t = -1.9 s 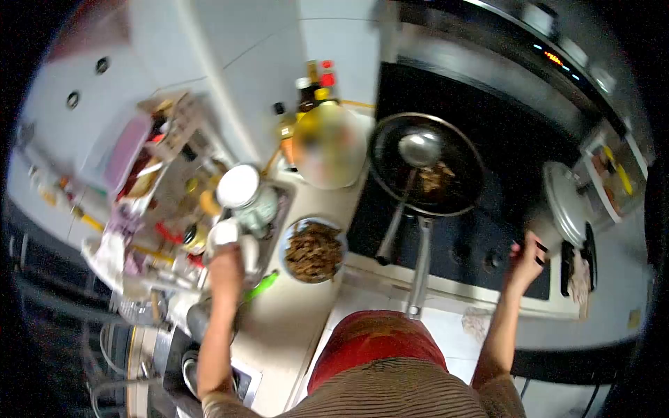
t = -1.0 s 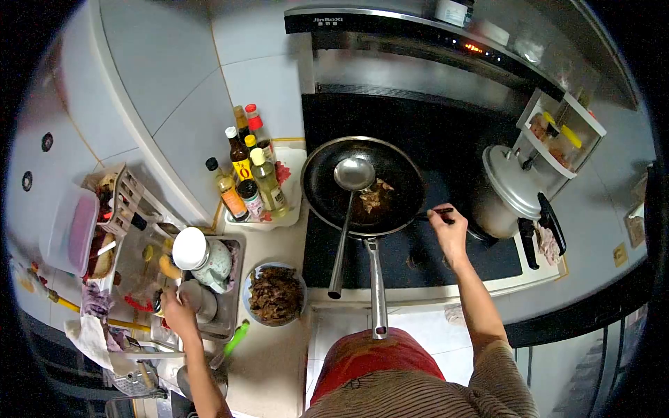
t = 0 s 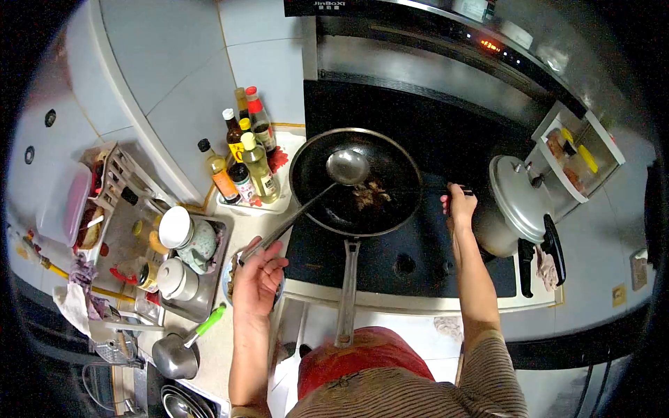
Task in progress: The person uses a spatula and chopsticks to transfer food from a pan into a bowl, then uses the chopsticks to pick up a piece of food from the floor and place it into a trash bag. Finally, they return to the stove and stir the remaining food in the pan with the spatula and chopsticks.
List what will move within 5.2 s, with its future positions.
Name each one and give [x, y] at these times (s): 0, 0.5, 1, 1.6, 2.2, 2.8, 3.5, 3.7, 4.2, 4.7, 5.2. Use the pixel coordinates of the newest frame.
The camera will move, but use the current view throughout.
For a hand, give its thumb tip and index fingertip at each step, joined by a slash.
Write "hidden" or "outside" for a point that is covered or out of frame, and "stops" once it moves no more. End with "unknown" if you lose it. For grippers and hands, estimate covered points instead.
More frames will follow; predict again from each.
black chopsticks: [426, 190] [419, 191] [429, 200] [297, 330] outside [309, 359] [398, 197] [407, 196] [409, 198] [399, 203] [400, 190]
long-handled steel ladle: [307, 206] [308, 213] [308, 213] [308, 213] [308, 213] [308, 213] [308, 213] [308, 213] [309, 215] [304, 216] [297, 229]
light blue bowl of fried food: [238, 275] [238, 275] [248, 291] [242, 356] outside [234, 383] [247, 326] [244, 324] [223, 324] stops
left hand: [257, 251]/[261, 238] [266, 322]/[265, 317] [256, 316]/[249, 310] [253, 378]/[245, 368] outside [243, 404]/[234, 395] [254, 360]/[248, 354] [236, 354]/[234, 350] [262, 253]/[274, 246] [273, 291]/[272, 264] [268, 322]/[267, 292]
right hand: [452, 184]/[449, 189] [457, 189]/[453, 191] [452, 188]/[448, 189] [334, 296]/[337, 299] outside [358, 357]/[357, 353] [401, 192]/[403, 192] [417, 185]/[418, 190] [426, 182]/[426, 187] [404, 192]/[409, 197] [414, 177]/[415, 184]

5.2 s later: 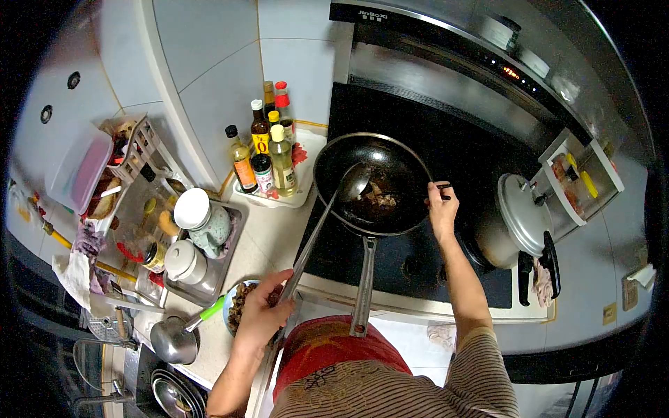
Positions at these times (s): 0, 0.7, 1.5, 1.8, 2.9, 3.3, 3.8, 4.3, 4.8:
black chopsticks: [418, 195] [406, 195] [427, 196] [427, 196] [426, 202] [421, 201] [424, 203] stops
long-handled steel ladle: [322, 220] [326, 226] [327, 225] [326, 223] [334, 212] stops
left hand: [292, 306]/[292, 277] [298, 312]/[297, 281] [297, 316]/[294, 284] [291, 306]/[289, 280] [306, 287]/[302, 264] [306, 291]/[303, 268] [293, 285]/[292, 263] [296, 275]/[296, 254] [297, 282]/[296, 260]
right hand: [432, 184]/[432, 191] [416, 185]/[419, 188] [445, 184]/[445, 189] [444, 186]/[443, 190] [440, 191]/[440, 195] [432, 192]/[432, 196] [449, 196]/[447, 200] [457, 202]/[452, 207] [444, 196]/[443, 204]

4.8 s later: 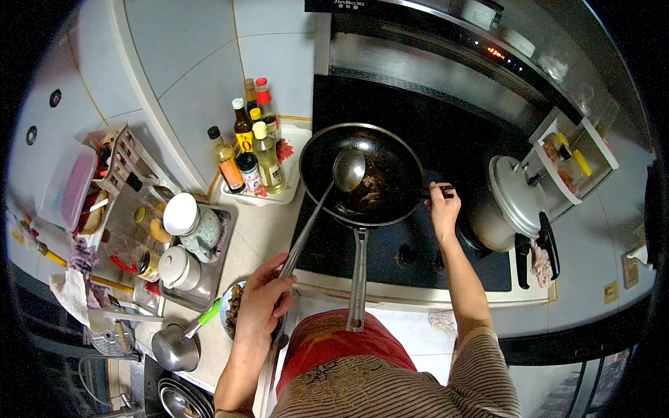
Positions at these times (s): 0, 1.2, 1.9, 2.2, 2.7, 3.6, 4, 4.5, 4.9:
black chopsticks: [416, 193] [417, 188] [419, 189] [419, 189] [410, 193] [408, 189] [415, 194] [411, 182] [410, 179]
long-handled steel ladle: [319, 209] [315, 204] [339, 212] [339, 212] [339, 212] [339, 212] [339, 212] [339, 211] [317, 203]
left hand: [288, 281]/[285, 258] [241, 248]/[271, 236] [252, 346]/[255, 346] [255, 352]/[256, 350] [257, 348]/[256, 346] [257, 352]/[254, 348] [250, 350]/[249, 347] [307, 267]/[312, 257] [292, 266]/[292, 249]
right hand: [434, 182]/[434, 190] [439, 179]/[436, 184] [445, 181]/[442, 185] [447, 178]/[445, 183] [423, 186]/[422, 190] [423, 180]/[424, 188] [432, 191]/[432, 192] [427, 168]/[428, 173] [426, 162]/[424, 167]

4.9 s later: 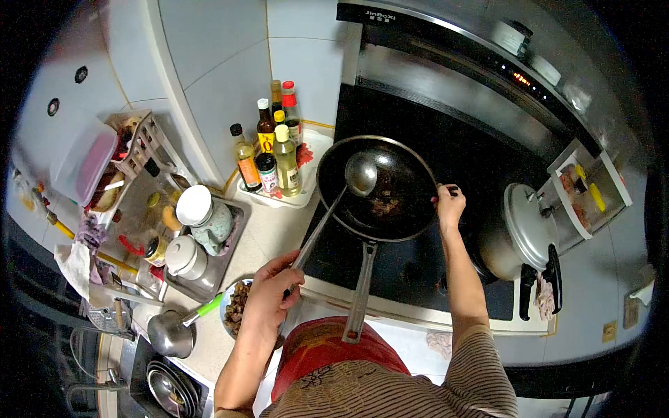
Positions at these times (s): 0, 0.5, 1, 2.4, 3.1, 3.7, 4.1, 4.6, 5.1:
black chopsticks: [424, 199] [440, 197] [429, 199] [210, 325] [440, 273] [429, 215] [431, 210] [432, 205] [436, 197]
long-handled steel ladle: [330, 212] [340, 222] [366, 233] [366, 233] [366, 233] [366, 233] [366, 233] [369, 225] [350, 221]
left hand: [297, 272]/[299, 254] [321, 274]/[323, 264] [304, 344]/[305, 336] [239, 409]/[240, 399] [270, 392]/[268, 382] [318, 358]/[316, 351] [314, 321]/[326, 316] [382, 284]/[361, 267] [350, 279]/[350, 260]
right hand: [442, 183]/[440, 188] [463, 188]/[460, 192] [453, 182]/[448, 183] [211, 321]/[219, 314] [449, 275]/[446, 271] [436, 211]/[436, 214] [435, 207]/[436, 210] [441, 198]/[441, 198] [444, 188]/[444, 190]

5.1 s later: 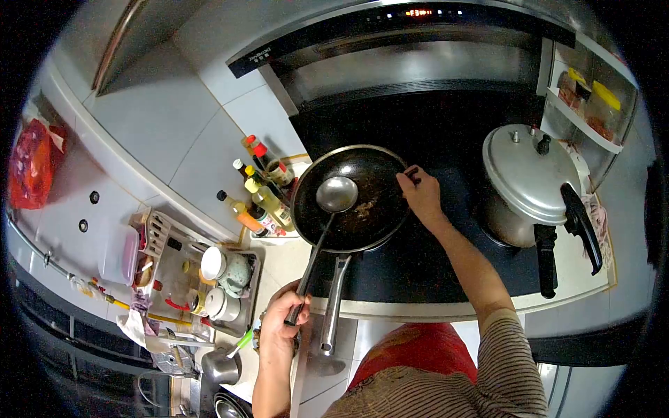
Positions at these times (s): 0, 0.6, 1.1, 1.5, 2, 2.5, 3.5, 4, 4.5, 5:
black chopsticks: [395, 189] [392, 195] [385, 198] [389, 197] [385, 197] [383, 197] [398, 192] [404, 192] [401, 195] [396, 198]
left hand: [300, 299]/[307, 282] [304, 316]/[298, 291] [303, 324]/[297, 299] stops
right hand: [398, 176]/[405, 177] [396, 184]/[402, 181] [390, 186]/[397, 186] [391, 183]/[396, 184] [391, 187]/[397, 186] [390, 188]/[394, 190] [409, 176]/[412, 183] [415, 177]/[419, 184] [410, 178]/[413, 184] [403, 184]/[407, 188]

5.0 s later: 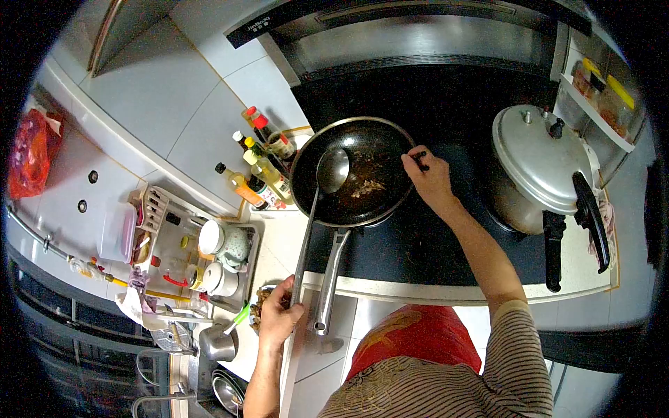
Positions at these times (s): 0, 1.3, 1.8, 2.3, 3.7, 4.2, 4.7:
black chopsticks: [399, 171] [393, 179] [401, 177] [399, 178] [372, 178] [369, 180] [365, 187]
right hand: [407, 157]/[411, 161] [395, 173]/[399, 169] [410, 162]/[412, 170] [407, 167]/[410, 169] [375, 166]/[378, 169] [373, 165]/[378, 168] [365, 178]/[372, 177]

